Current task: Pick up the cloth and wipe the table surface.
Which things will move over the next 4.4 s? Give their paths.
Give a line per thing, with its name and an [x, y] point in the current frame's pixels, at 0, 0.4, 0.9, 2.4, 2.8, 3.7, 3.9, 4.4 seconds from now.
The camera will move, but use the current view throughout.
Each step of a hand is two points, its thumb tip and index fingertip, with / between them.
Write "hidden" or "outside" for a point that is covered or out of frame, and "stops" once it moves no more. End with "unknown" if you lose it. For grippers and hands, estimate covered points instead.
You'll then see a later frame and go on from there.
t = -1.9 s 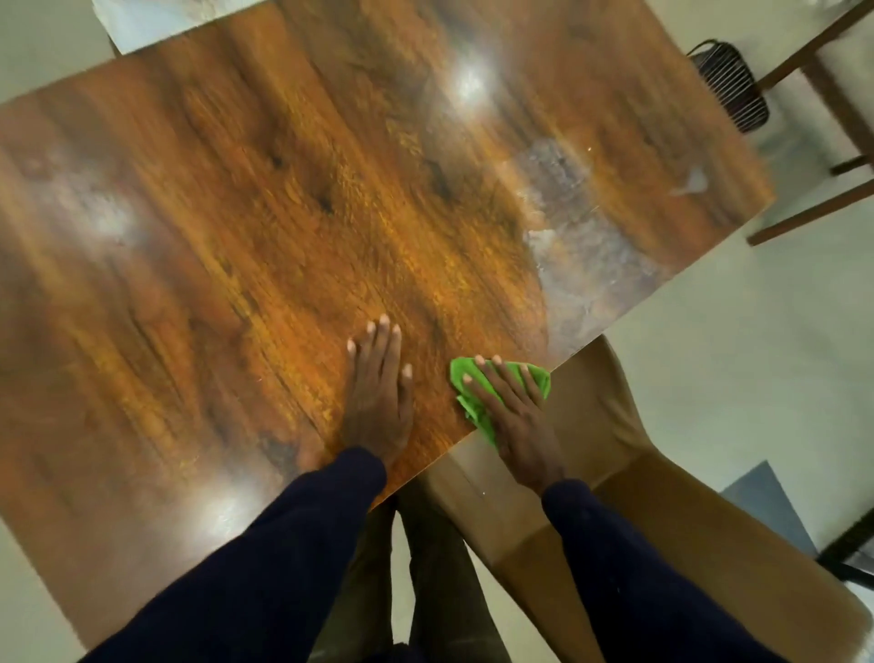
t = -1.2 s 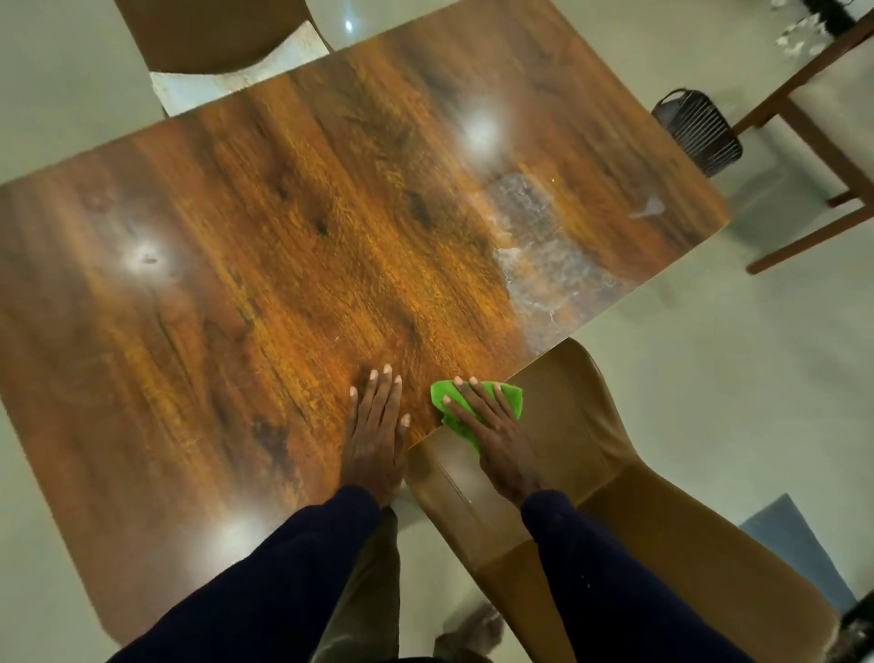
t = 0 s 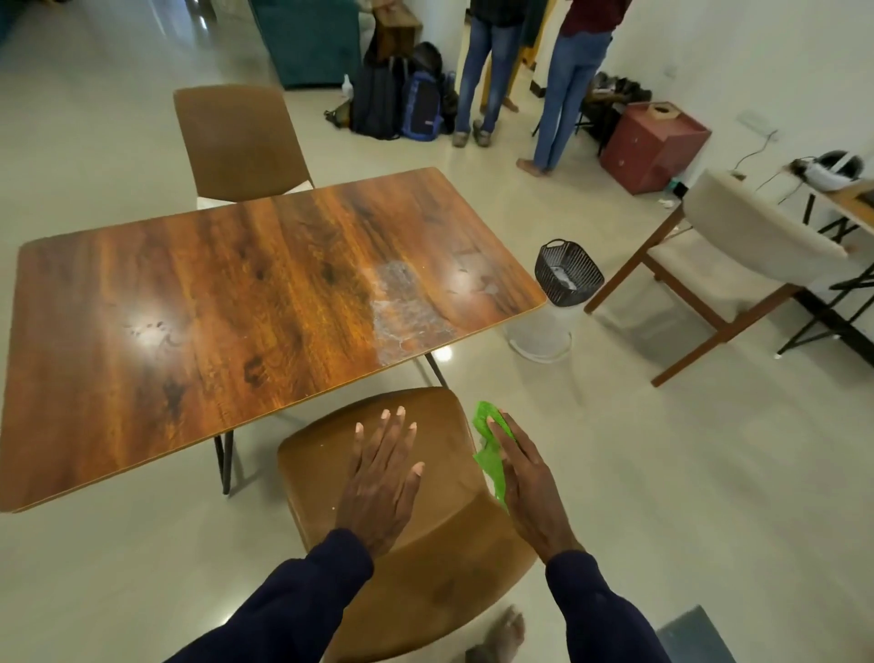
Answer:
green cloth: [490, 446] [582, 395] [568, 339] [486, 301] [473, 282] [447, 304] [412, 290] [399, 295]
left hand: [413, 464]/[408, 426] [511, 422]/[493, 390] [524, 362]/[504, 341] [466, 300]/[448, 294] [456, 308]/[439, 301] [406, 340]/[383, 329] [395, 343]/[372, 335] [371, 362]/[347, 356]
right hand: [501, 453]/[491, 419] [597, 395]/[571, 370] [574, 336]/[557, 314] [489, 317]/[473, 293] [469, 293]/[458, 273] [446, 311]/[428, 296] [407, 303]/[391, 289] [396, 303]/[380, 293]

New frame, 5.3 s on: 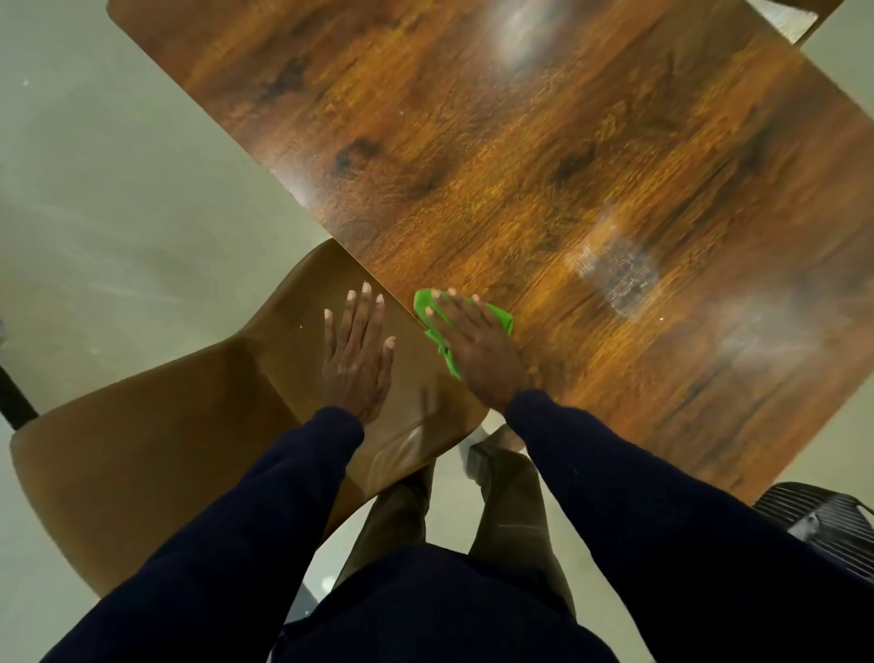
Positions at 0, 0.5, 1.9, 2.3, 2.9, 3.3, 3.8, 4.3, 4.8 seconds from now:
green cloth: [457, 327] [495, 302] [547, 371] [685, 312] [670, 244] [623, 302] [574, 279] [574, 283] [575, 207]
left hand: [381, 338]/[371, 299] [393, 353]/[384, 315] [497, 318]/[500, 277] [523, 275]/[522, 236] [523, 275]/[521, 233] [521, 271]/[518, 229] [513, 263]/[509, 225] [449, 248]/[444, 210] [448, 246]/[444, 209]
right hand: [460, 350]/[441, 310] [482, 310]/[475, 270] [533, 376]/[540, 339] [671, 303]/[698, 279] [651, 246]/[663, 214] [607, 316]/[606, 273] [557, 300]/[560, 258] [554, 289]/[557, 251] [553, 211]/[555, 177]

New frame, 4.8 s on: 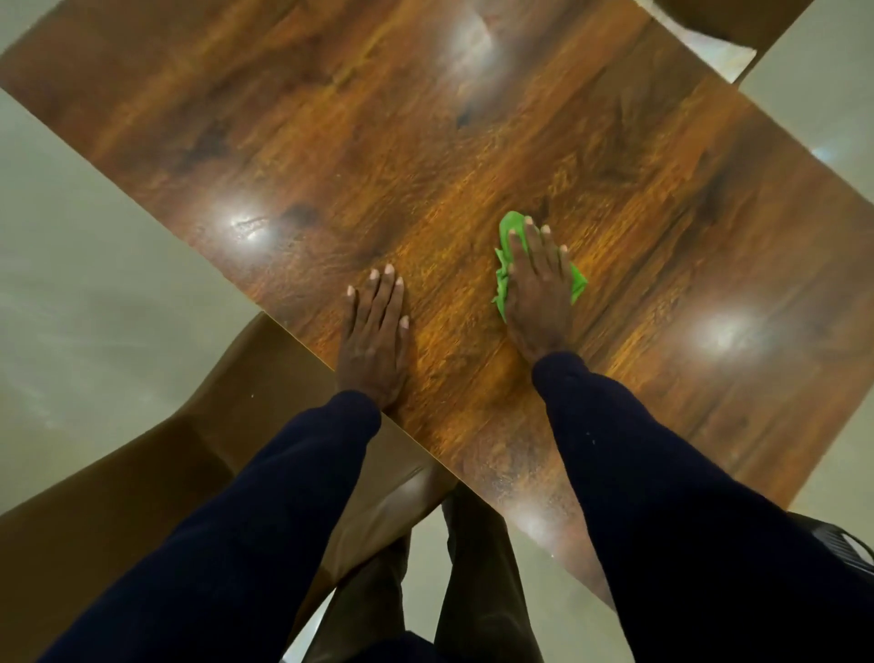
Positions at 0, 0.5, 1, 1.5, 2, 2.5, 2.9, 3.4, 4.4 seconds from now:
green cloth: [533, 268] [477, 466] [617, 426] [617, 563] [571, 517] [660, 470] [567, 451] [442, 433] [651, 466]
left hand: [398, 319]/[391, 279] [396, 321]/[392, 283] [459, 368]/[468, 332] [483, 421]/[496, 385] [516, 473]/[530, 435] [509, 477]/[516, 434] [406, 440]/[399, 397] [332, 422]/[319, 381] [570, 438]/[579, 395]
right hand: [510, 273]/[510, 237] [465, 483]/[457, 438] [582, 422]/[601, 389] [594, 561]/[609, 522] [554, 532]/[574, 492] [650, 467]/[662, 430] [542, 452]/[546, 412] [425, 442]/[400, 411] [613, 467]/[633, 431]

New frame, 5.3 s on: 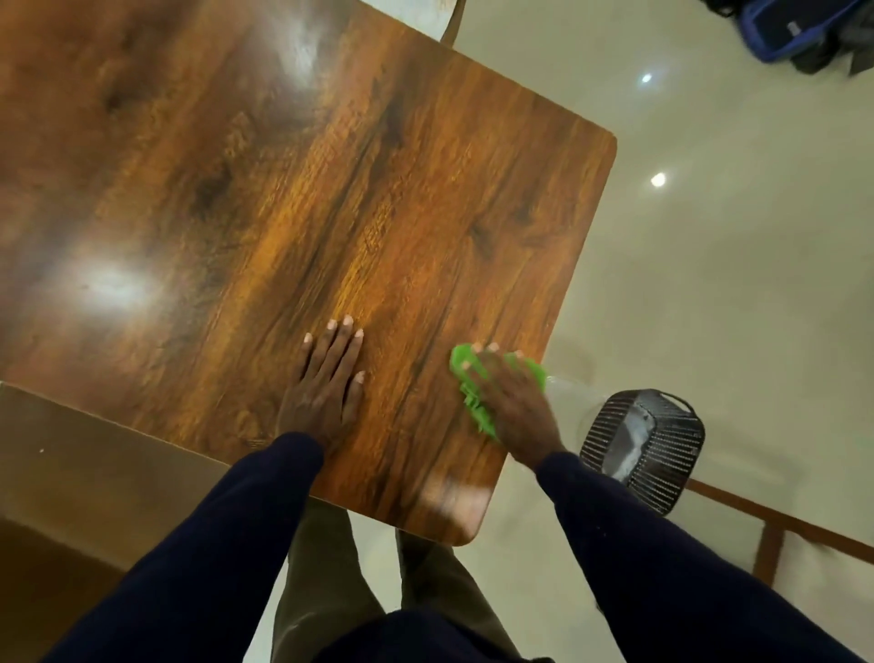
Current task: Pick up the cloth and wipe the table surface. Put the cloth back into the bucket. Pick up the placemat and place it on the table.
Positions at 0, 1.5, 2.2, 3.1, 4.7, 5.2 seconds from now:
green cloth: [492, 385] [510, 427] [680, 489] [685, 454] [808, 490] hidden
left hand: [356, 373]/[349, 331] [387, 400]/[398, 357] [627, 459]/[633, 423] [654, 457]/[656, 426] [644, 311]/[615, 264] unknown
right hand: [471, 396]/[468, 357] [500, 440]/[517, 401] [670, 502]/[685, 462] [682, 460]/[682, 449] [741, 304]/[711, 281] unknown

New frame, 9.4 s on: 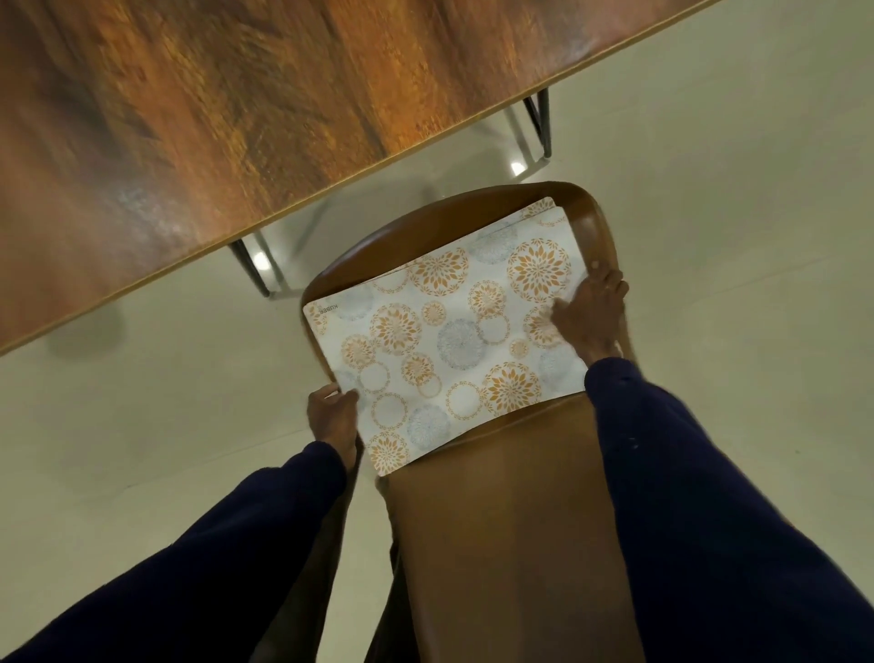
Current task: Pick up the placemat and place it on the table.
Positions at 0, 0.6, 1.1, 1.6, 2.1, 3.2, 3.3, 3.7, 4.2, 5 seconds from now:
white floral placemats: [453, 339] [403, 361] [378, 356] [333, 390] [129, 442] outside outside outside outside outside
left hand: [364, 391]/[362, 389] [299, 394]/[290, 384] [248, 391]/[247, 365] [139, 431]/[137, 403] outside outside outside outside outside outside
right hand: [557, 306]/[596, 280] [507, 322]/[565, 290] [497, 322]/[520, 307] [523, 349]/[524, 336] [385, 370]/[382, 353] outside outside outside outside outside

